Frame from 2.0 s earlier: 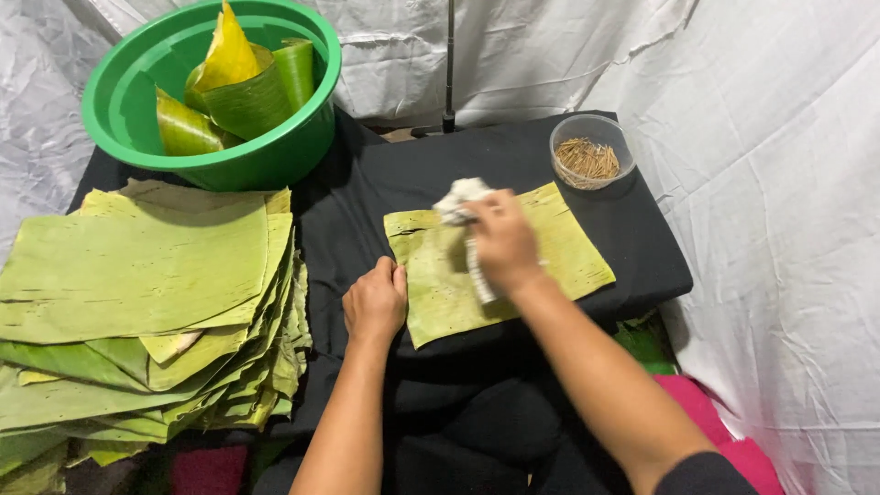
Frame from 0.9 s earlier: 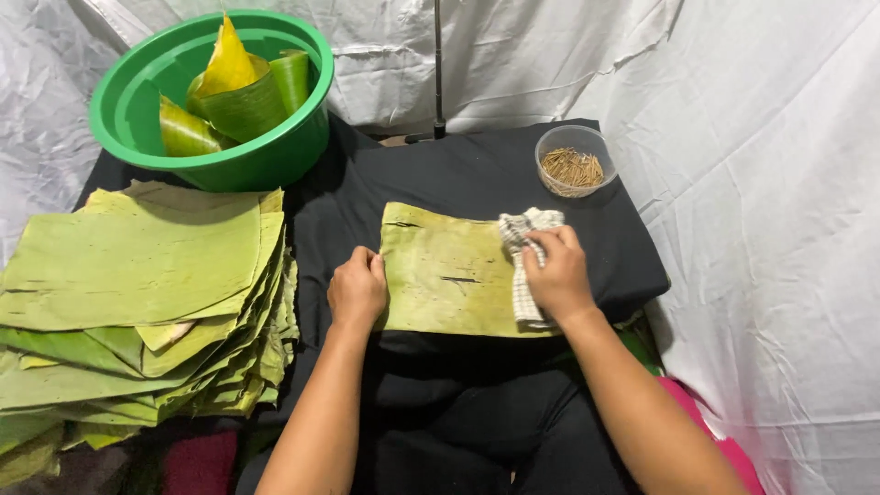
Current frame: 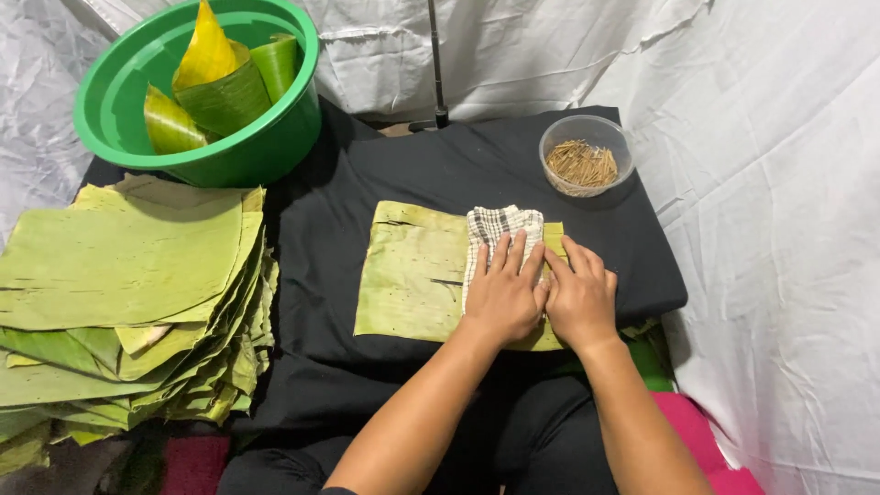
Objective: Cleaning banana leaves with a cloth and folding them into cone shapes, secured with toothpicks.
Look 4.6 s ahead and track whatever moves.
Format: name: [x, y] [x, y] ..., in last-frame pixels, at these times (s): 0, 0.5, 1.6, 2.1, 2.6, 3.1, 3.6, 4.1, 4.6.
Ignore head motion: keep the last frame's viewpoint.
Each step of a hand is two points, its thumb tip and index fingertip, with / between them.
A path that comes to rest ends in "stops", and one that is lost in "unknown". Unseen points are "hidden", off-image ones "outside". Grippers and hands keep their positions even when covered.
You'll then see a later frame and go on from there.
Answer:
white checkered cloth: [502, 247] [385, 225] [470, 263] [374, 260] [515, 286] [460, 284] [377, 284] [516, 291] [382, 311]
left hand: [544, 283]/[539, 247] [417, 252]/[413, 217] [486, 280]/[484, 261] [388, 264]/[387, 244] [524, 301]/[530, 263] [482, 298]/[478, 267] [390, 280]/[381, 257] [536, 309]/[532, 275] [397, 315]/[389, 285]

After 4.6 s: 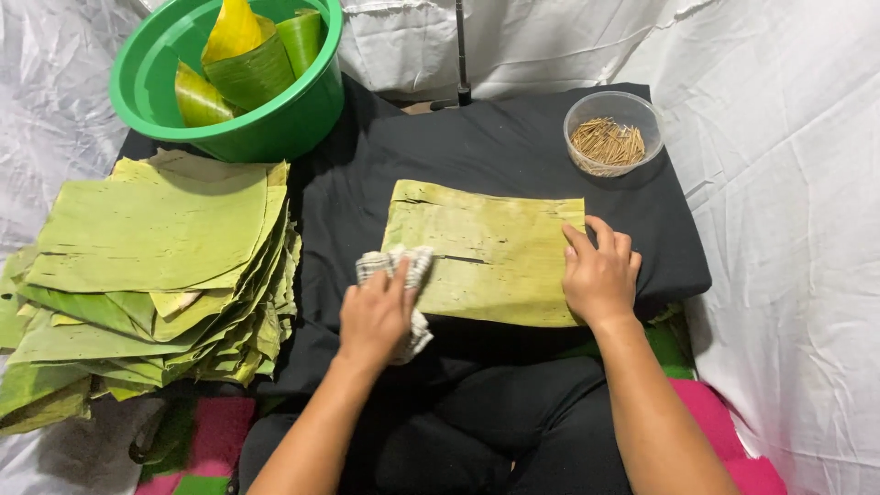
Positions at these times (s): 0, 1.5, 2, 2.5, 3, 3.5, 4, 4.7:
white checkered cloth: [397, 286] [358, 247] [308, 207] [358, 264] [486, 174] [516, 236] [410, 246] [490, 241]
banana leaf sheet with a slit: [483, 256] [482, 261] [470, 184] [484, 230] [488, 235] [482, 234] [488, 234] [474, 235]
left hand: [413, 289]/[405, 259] [357, 248]/[349, 227] [292, 214]/[274, 184] [351, 237]/[333, 220] [469, 204]/[474, 150] [525, 247]/[519, 212] [415, 250]/[405, 221] [492, 233]/[485, 207]
right hand: [570, 249]/[565, 232] [560, 243]/[571, 212] [571, 186]/[590, 188] [595, 259]/[577, 275] [546, 258]/[550, 245] [544, 255]/[551, 244] [544, 252]/[547, 237] [541, 250]/[537, 235]

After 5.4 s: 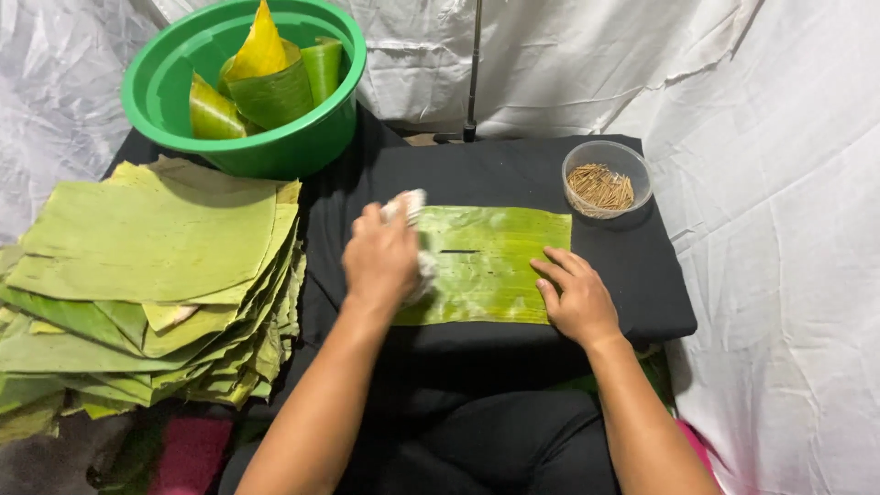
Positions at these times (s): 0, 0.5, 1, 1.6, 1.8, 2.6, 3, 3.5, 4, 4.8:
white checkered cloth: [414, 237] [499, 253] [400, 220] [489, 252] [424, 236] [487, 295] [392, 291] [510, 302] [402, 301] [472, 255]
left hand: [411, 233]/[401, 204] [502, 243]/[501, 222] [402, 201]/[394, 177] [487, 231]/[485, 213] [426, 223]/[424, 206] [492, 273]/[485, 250] [392, 265]/[384, 245] [513, 280]/[510, 259] [402, 277]/[394, 255] [462, 223]/[463, 214]

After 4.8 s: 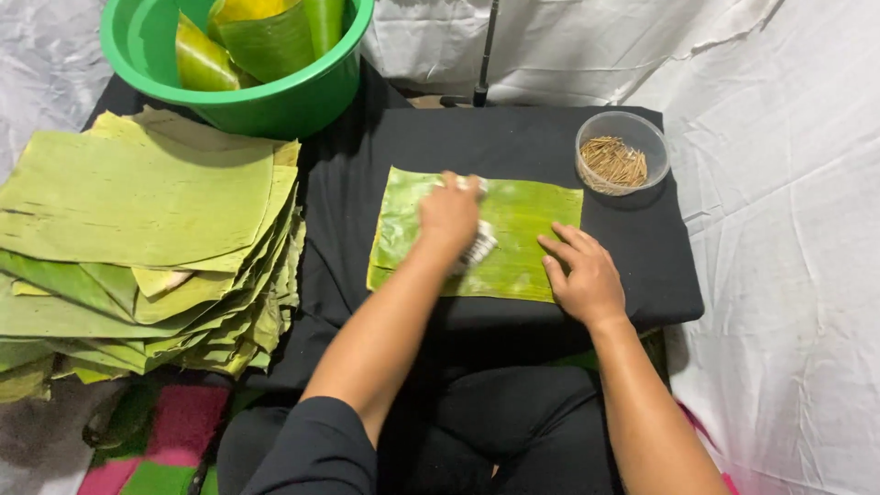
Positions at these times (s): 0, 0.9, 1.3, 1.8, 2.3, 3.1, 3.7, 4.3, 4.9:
white checkered cloth: [477, 231] [463, 260] [483, 246] [581, 249] [457, 255] [555, 233] [520, 228] [506, 191] [519, 215]
left hand: [468, 198]/[469, 188] [433, 236]/[436, 220] [409, 253]/[405, 220] [408, 252]/[403, 219] [405, 254]/[403, 217] [410, 252]/[403, 216] [413, 255]/[406, 219] [426, 263]/[408, 220] [415, 258]/[411, 224]
right hand: [547, 259]/[540, 239] [492, 248]/[493, 221] [433, 248]/[441, 214] [556, 241]/[559, 229] [409, 240]/[411, 222] [549, 210]/[554, 195] [496, 214]/[500, 199] [495, 189]/[494, 177] [501, 201]/[502, 191]

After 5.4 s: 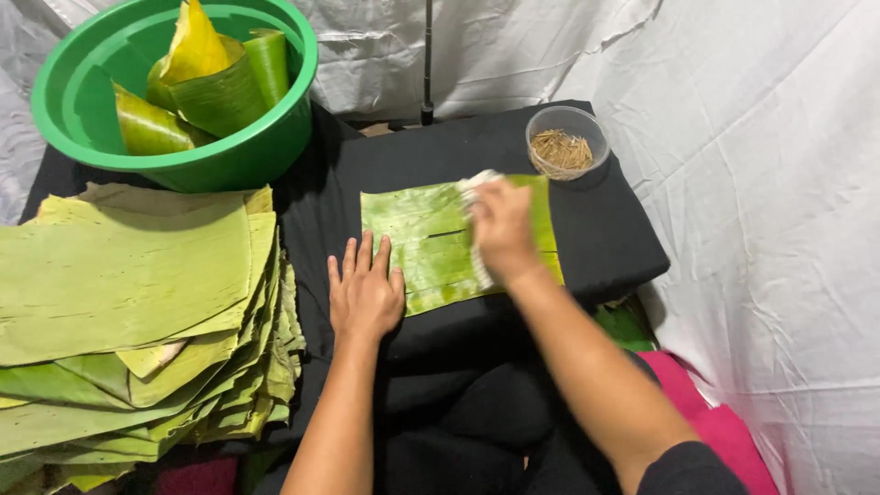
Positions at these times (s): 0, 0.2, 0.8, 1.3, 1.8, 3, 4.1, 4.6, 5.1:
white checkered cloth: [481, 217] [452, 257] [547, 238] [423, 237] [542, 214] [600, 208] [620, 224] stops
left hand: [395, 272]/[385, 240] [395, 269]/[384, 238] [399, 272]/[387, 240] [397, 272]/[385, 248] [401, 271]/[387, 240] [395, 270]/[382, 242] [375, 253]/[379, 235] [377, 230]/[350, 210] [365, 219]/[358, 219]
right hand: [473, 205]/[470, 197] [420, 258]/[417, 242] [537, 221]/[539, 211] [388, 238]/[385, 222] [522, 214]/[526, 198] [587, 223]/[578, 204] [562, 280]/[551, 276] [548, 286]/[549, 241] [549, 289]/[546, 241]

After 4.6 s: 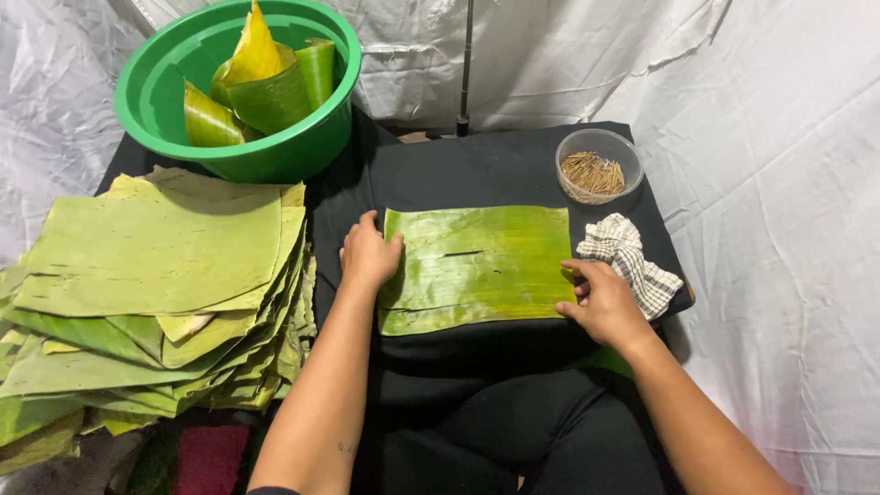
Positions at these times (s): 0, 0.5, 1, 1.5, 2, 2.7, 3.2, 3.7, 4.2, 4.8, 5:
banana leaf sheet with a slit: [476, 267] [471, 273] [473, 275] [456, 194] [465, 270] [471, 276] [476, 269] [517, 361] [543, 328] [459, 258] [454, 251]
left hand: [397, 238]/[374, 217] [387, 226]/[380, 226] [390, 239]/[391, 235] [358, 187]/[362, 189] [384, 327]/[387, 325] [400, 354]/[400, 353] [391, 281]/[395, 287] [545, 265]/[543, 268] [464, 352]/[471, 304] [478, 312]/[470, 297] [477, 300]/[463, 277]
right hand: [558, 311]/[564, 266] [558, 314]/[561, 265] [531, 238]/[523, 181] [577, 154]/[569, 149] [570, 304]/[564, 291] [515, 216]/[526, 199] [527, 227]/[515, 226] [512, 350]/[487, 336] [537, 264]/[521, 268] [548, 238]/[550, 242] [501, 321]/[496, 311]

